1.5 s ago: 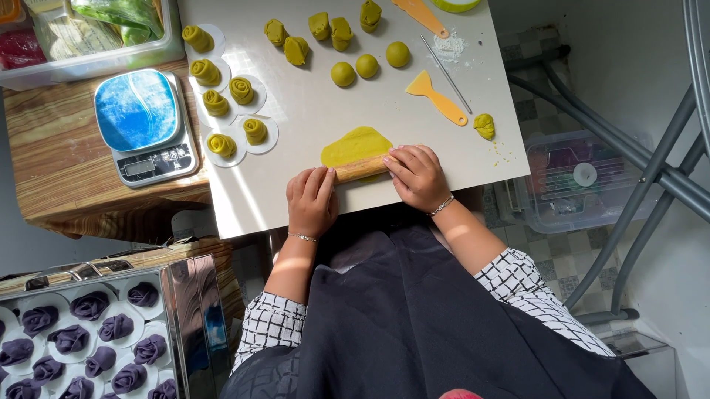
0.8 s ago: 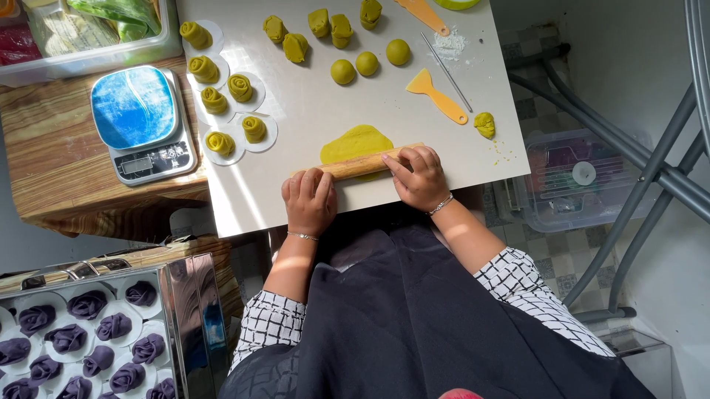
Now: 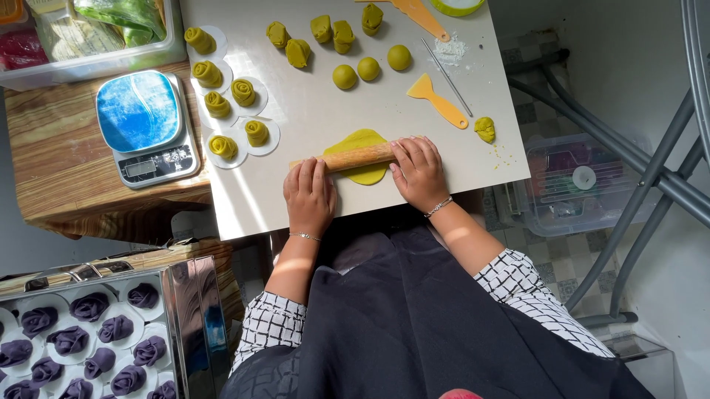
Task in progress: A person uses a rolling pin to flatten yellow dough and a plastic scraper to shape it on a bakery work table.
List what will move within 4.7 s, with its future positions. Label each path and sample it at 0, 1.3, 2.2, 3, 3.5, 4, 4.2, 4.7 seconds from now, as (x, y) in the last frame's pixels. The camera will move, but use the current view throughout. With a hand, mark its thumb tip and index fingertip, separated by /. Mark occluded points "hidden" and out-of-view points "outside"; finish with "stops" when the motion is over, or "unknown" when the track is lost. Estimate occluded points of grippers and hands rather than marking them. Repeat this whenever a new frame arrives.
left hand: (326, 181)/(321, 162) (330, 188)/(326, 179) (328, 179)/(325, 162) (322, 183)/(323, 163) (326, 184)/(324, 159) (324, 182)/(324, 154) (326, 189)/(326, 167) (328, 185)/(324, 162)
right hand: (393, 163)/(392, 145) (399, 169)/(396, 159) (397, 160)/(392, 142) (397, 162)/(394, 148) (398, 163)/(395, 147) (398, 159)/(394, 143) (398, 166)/(397, 156) (398, 164)/(395, 151)

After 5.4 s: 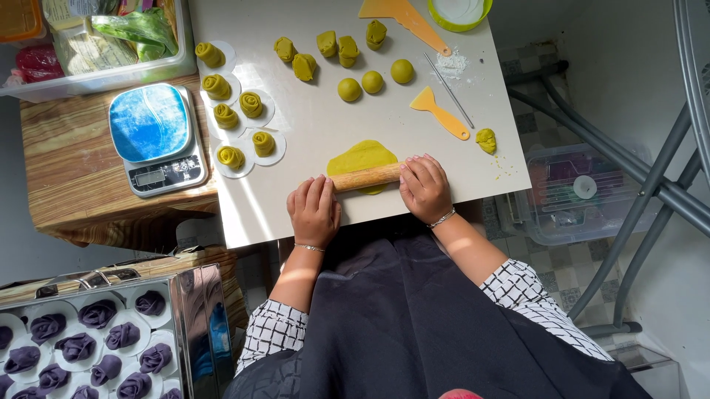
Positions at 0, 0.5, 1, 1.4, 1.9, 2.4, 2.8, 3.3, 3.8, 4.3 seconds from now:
left hand: (331, 199)/(330, 178) (334, 196)/(330, 176) (331, 194)/(328, 172) (333, 190)/(328, 167) (332, 197)/(329, 176) (331, 200)/(329, 179) (330, 195)/(327, 170) (331, 191)/(326, 166) (333, 191)/(327, 167) (349, 179)/(330, 155)
right hand: (402, 176)/(400, 166) (399, 174)/(399, 159) (400, 170)/(396, 153) (399, 166)/(396, 148) (401, 172)/(397, 155) (402, 173)/(398, 158) (400, 167)/(396, 149) (399, 165)/(396, 145) (396, 166)/(398, 144) (391, 157)/(394, 132)

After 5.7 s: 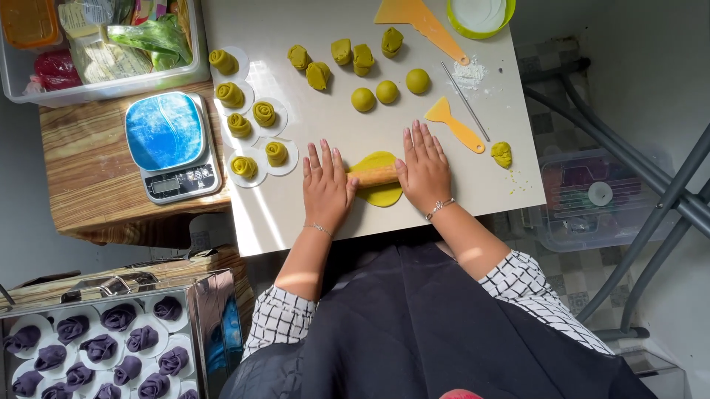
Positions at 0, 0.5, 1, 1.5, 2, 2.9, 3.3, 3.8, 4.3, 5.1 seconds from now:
wooden rolling pin: (375, 177) (369, 157) (376, 184) (373, 169) (370, 160) (370, 157) (374, 177) (371, 165) (370, 154) (370, 153)
left hand: (359, 177)/(335, 149) (349, 140)/(323, 115) (362, 197)/(339, 166) (356, 172)/(333, 142) (350, 152)/(329, 129) (350, 148)/(328, 122) (360, 197)/(337, 165) (355, 175)/(333, 145) (350, 154)/(327, 126) (349, 151)/(328, 126)
right hand: (396, 159)/(405, 129) (388, 123)/(398, 92) (400, 179)/(406, 149) (393, 155)/(402, 123) (391, 136)/(401, 105) (388, 129)/(400, 98) (398, 175)/(404, 145) (391, 151)/(399, 119) (389, 131)/(395, 103) (389, 128)/(394, 102)

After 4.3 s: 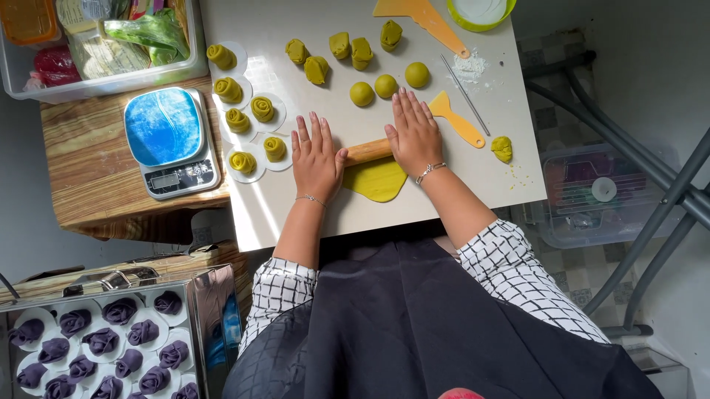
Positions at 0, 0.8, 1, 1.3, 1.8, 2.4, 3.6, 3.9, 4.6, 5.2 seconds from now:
wooden rolling pin: (368, 152) (369, 151) (369, 160) (376, 176) (368, 155) (368, 145) (377, 183) (371, 158) (376, 166) (378, 186)
left hand: (348, 152)/(325, 123) (347, 149)/(326, 124) (350, 164)/(331, 141) (358, 201)/(340, 171) (351, 160)/(330, 134) (348, 141)/(324, 119) (358, 201)/(337, 168) (349, 150)/(328, 123) (353, 170)/(332, 142) (358, 211)/(339, 178)
right hand: (387, 129)/(394, 100) (388, 125)/(393, 99) (391, 145)/(397, 116) (400, 183)/(406, 152) (392, 143)/(400, 112) (387, 122)/(396, 92) (400, 200)/(408, 162) (393, 143)/(403, 113) (397, 173)/(406, 135) (405, 216)/(412, 173)

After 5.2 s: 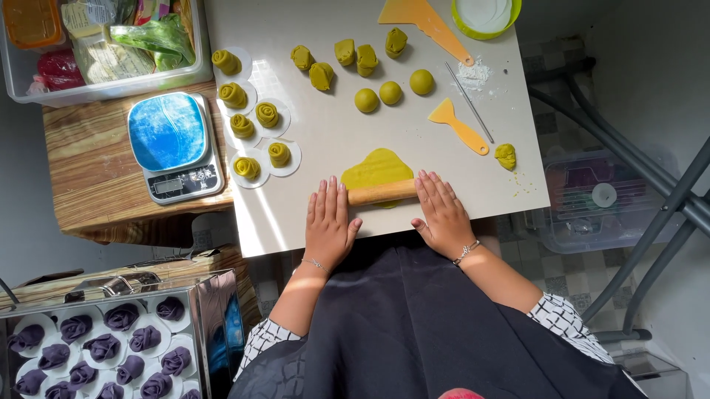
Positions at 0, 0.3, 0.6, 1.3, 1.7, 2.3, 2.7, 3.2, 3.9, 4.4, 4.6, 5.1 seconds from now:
wooden rolling pin: (382, 193) (381, 174) (380, 196) (379, 197) (380, 175) (380, 179) (382, 201) (380, 183) (379, 179) (380, 195) (376, 172) (382, 197)
left hand: (362, 218)/(343, 185) (356, 179)/(336, 151) (362, 228)/(343, 193) (358, 224)/(344, 193) (347, 159)/(340, 142) (353, 161)/(331, 137) (361, 204)/(339, 175) (353, 168)/(330, 144) (354, 167)/(329, 142) (361, 201)/(339, 170) (355, 153)/(331, 129) (363, 210)/(342, 177)
right hand: (408, 223)/(415, 180) (401, 184)/(411, 144) (409, 234)/(417, 189) (412, 225)/(417, 188) (404, 135)/(409, 112) (407, 147)/(418, 119) (411, 193)/(415, 164) (405, 157)/(413, 130) (404, 152)/(414, 121) (406, 188)/(416, 157) (402, 138)/(414, 111) (409, 196)/(418, 165)

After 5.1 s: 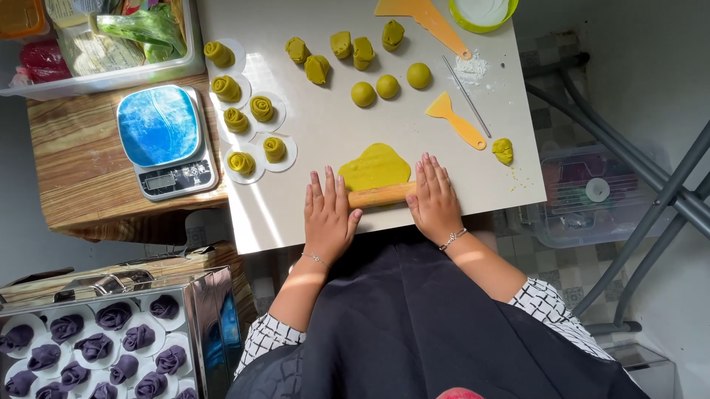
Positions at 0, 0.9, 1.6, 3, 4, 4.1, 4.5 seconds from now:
wooden rolling pin: (380, 196) (376, 186) (379, 188) (374, 173) (374, 170) (369, 160) (370, 164)
left hand: (362, 209)/(341, 176) (353, 187)/(334, 157) (355, 193)/(336, 163) (348, 167)/(327, 139) (349, 164)/(327, 139) (345, 143)/(321, 116) (345, 152)/(322, 123)
right hand: (408, 195)/(417, 164) (406, 171)/(415, 141) (407, 180)/(415, 150) (401, 149)/(410, 120) (401, 150)/(406, 124) (395, 129)/(402, 102) (395, 138)/(402, 108)

